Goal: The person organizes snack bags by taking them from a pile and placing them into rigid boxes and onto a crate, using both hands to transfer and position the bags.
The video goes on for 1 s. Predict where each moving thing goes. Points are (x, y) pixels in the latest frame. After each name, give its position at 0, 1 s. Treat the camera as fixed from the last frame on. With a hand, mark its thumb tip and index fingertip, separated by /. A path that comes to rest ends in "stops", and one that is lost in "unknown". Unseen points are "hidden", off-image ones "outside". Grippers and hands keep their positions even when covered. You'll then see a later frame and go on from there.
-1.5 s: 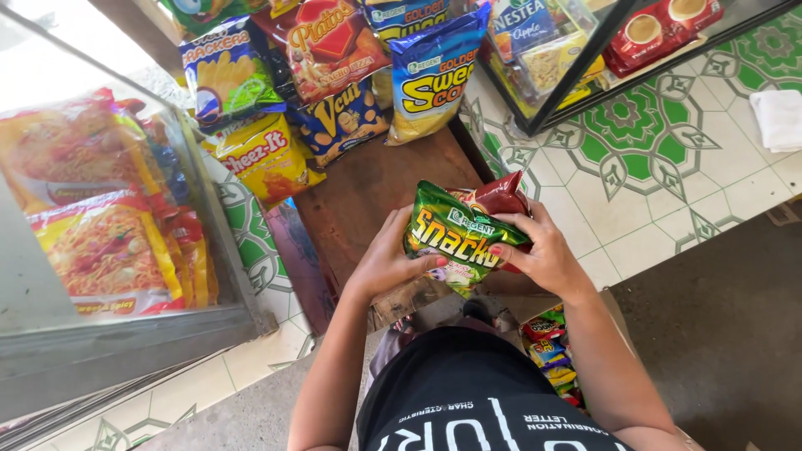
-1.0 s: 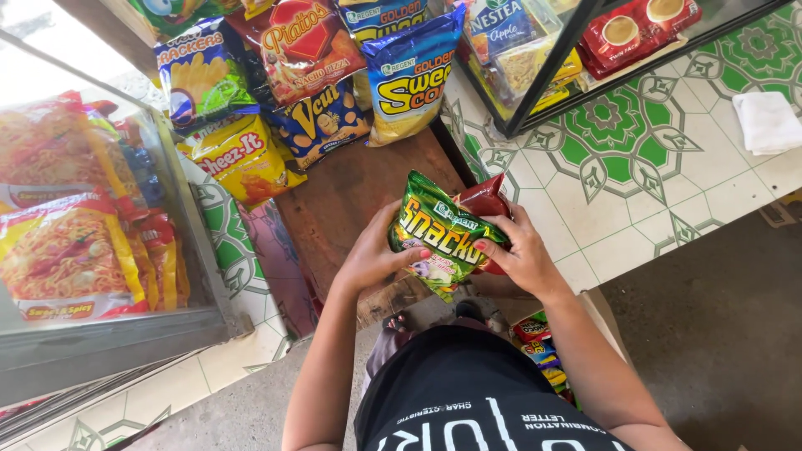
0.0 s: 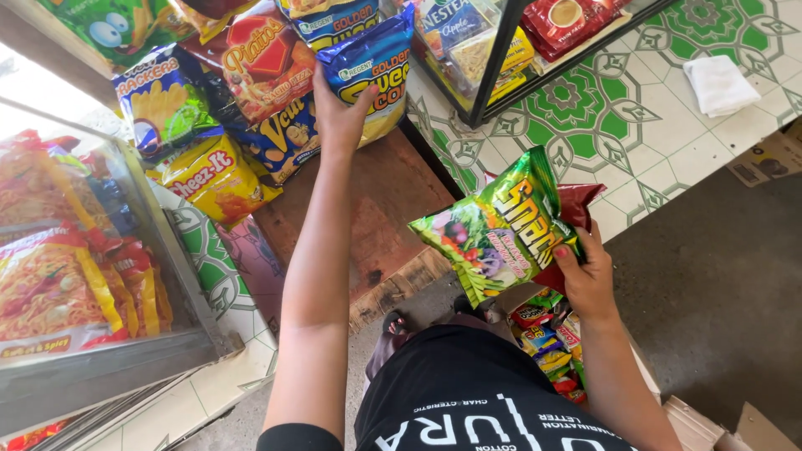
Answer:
blue and yellow Golden Sweet Corn bag: (371, 78) (370, 177)
left hand: (374, 88)/(316, 58) (377, 200)/(338, 180)
right hand: (556, 246)/(553, 227) (572, 248)/(568, 228)

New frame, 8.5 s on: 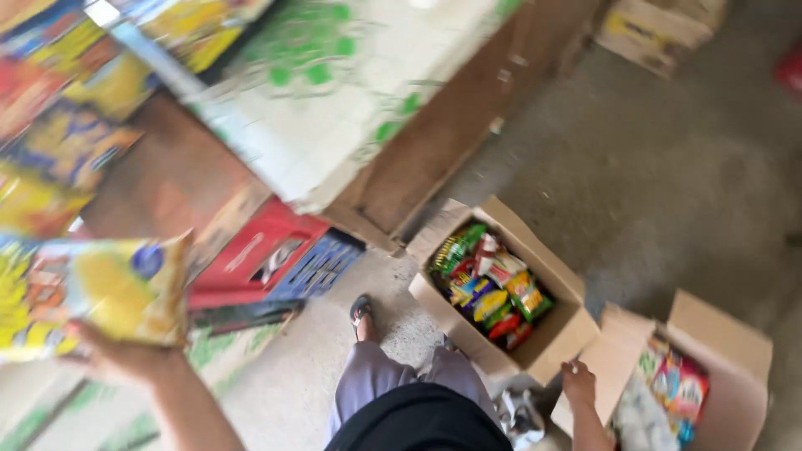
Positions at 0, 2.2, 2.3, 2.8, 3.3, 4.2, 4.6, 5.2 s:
blue and yellow Golden Sweet Corn bag: (94, 296) (39, 264) (39, 264) (39, 264) (39, 264) (81, 244) (102, 238) (205, 256)
yellow Oishi caramel popcorn bag: hidden hidden outside (85, 360) (155, 331) (406, 358) (491, 412) (561, 385)
left hand: (62, 331)/(33, 347) outside outside (44, 397)/(47, 339) outside (89, 284)/(53, 251) (68, 304)/(102, 270) (213, 354)/(236, 312)
right hand: (560, 357)/(570, 354) (364, 341)/(374, 333) (346, 334)/(357, 326) (102, 380)/(149, 303) (158, 357)/(173, 328) (402, 412)/(414, 433) (491, 446)/outside (570, 409)/(605, 416)

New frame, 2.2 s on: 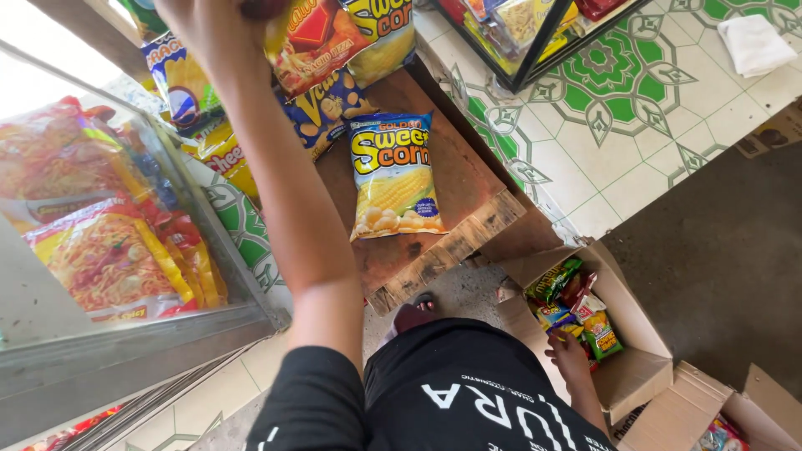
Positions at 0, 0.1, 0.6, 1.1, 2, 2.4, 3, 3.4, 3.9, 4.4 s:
blue and yellow Golden Sweet Corn bag: (393, 175) (393, 175) (393, 175) (393, 175) (433, 175) (498, 186) (510, 225) (728, 339) (712, 370) (646, 290)
yellow Oishi caramel popcorn bag: hidden (311, 51) (552, 319) (583, 306) (791, 396) (761, 443) (778, 432) (723, 339) hidden hidden
round white stool with black legs: hidden hidden hidden hidden outside outside outside outside outside (519, 442)
left hand: outside (234, 47)/(215, 19) (504, 342)/(514, 286) (411, 200)/(383, 160) (427, 218)/(389, 167) (464, 243)/(461, 212) (493, 320)/(500, 283) (703, 353)/(708, 320) (695, 353)/(710, 342) (633, 290)/(637, 273)
right hand: (554, 338)/(553, 331) (556, 329)/(556, 323) (596, 349)/(613, 283) (626, 339)/(646, 317) (785, 439)/outside outside outside (715, 370)/(725, 363) (736, 394)/(735, 375) (593, 432)/(604, 443)

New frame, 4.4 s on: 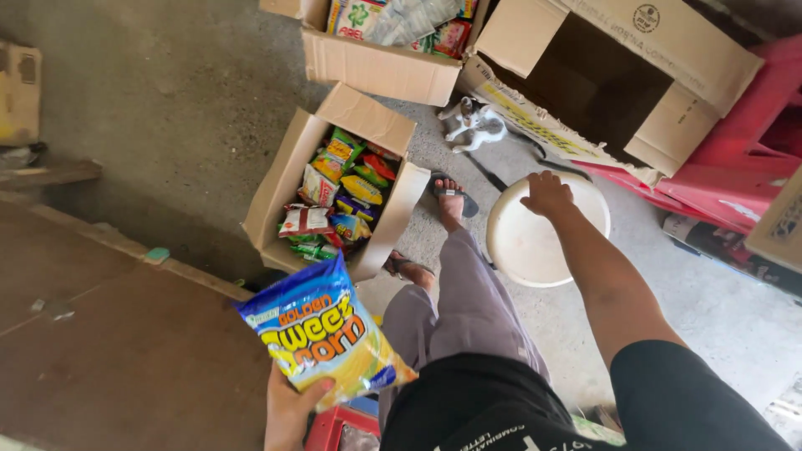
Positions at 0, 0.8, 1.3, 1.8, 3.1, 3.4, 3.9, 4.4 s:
blue and yellow Golden Sweet Corn bag: (323, 336) (352, 280) (370, 284) (345, 303) (372, 175) (371, 174) (363, 168) (363, 168)
yellow Oishi caramel popcorn bag: hidden (383, 294) (413, 299) (400, 309) (450, 346) (450, 343) (443, 345) (432, 317)
round white stool with black legs: (548, 231) (563, 250) (584, 247) stops
left hand: (331, 382)/(306, 346) (353, 345)/(327, 318) (380, 343)/(352, 323) (366, 357)/(334, 341) (395, 206)/(357, 207) (400, 213)/(364, 204) (352, 189)/(331, 173) (347, 180)/(328, 167)
right hand: (520, 202)/(529, 178) (548, 207)/(562, 200) (546, 255)/(519, 245) unknown

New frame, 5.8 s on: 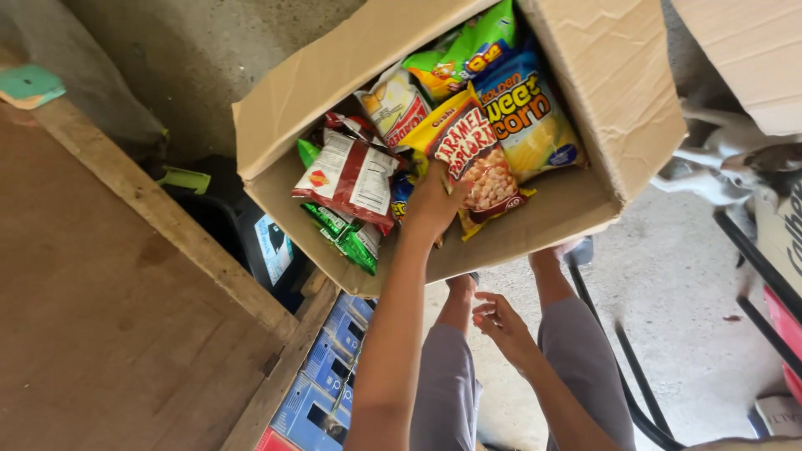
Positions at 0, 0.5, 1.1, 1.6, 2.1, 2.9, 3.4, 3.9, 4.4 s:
dark red Piattos bag: (350, 178) (375, 196) (412, 122) (407, 163) (506, 60) stops
yellow Oishi caramel popcorn bag: (470, 160) (561, 142) stops
left hand: (464, 176)/(434, 157) (358, 200)/(333, 174) (392, 128)/(353, 121) (402, 201)/(372, 176) outside outside outside outside outside
right hand: (479, 316)/(477, 297) (478, 317)/(475, 298) (442, 166)/(438, 134) (439, 202)/(427, 166) (681, 358)/(692, 329) outside/(498, 437) outside unknown

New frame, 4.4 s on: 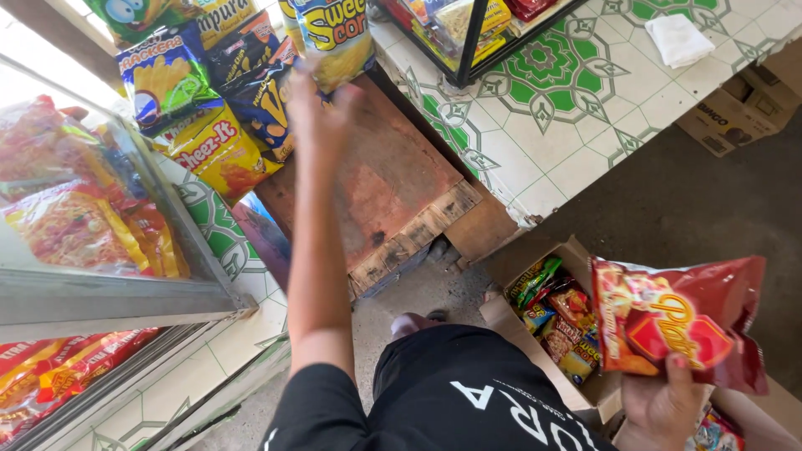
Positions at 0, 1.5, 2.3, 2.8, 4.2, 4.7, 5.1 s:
dark red Piattos bag: (677, 323) (635, 348) outside outside (600, 354) (607, 366) (629, 348)
dark blue Vcut chips bag: (244, 53) (689, 298) outside outside (545, 362) (549, 373) (589, 349)
left hand: (359, 94)/(331, 58) outside unknown
right hand: (669, 355)/(687, 324) (629, 383)/(661, 362) outside outside (581, 362)/(584, 365) (586, 368)/(587, 371) (615, 364)/(615, 361)

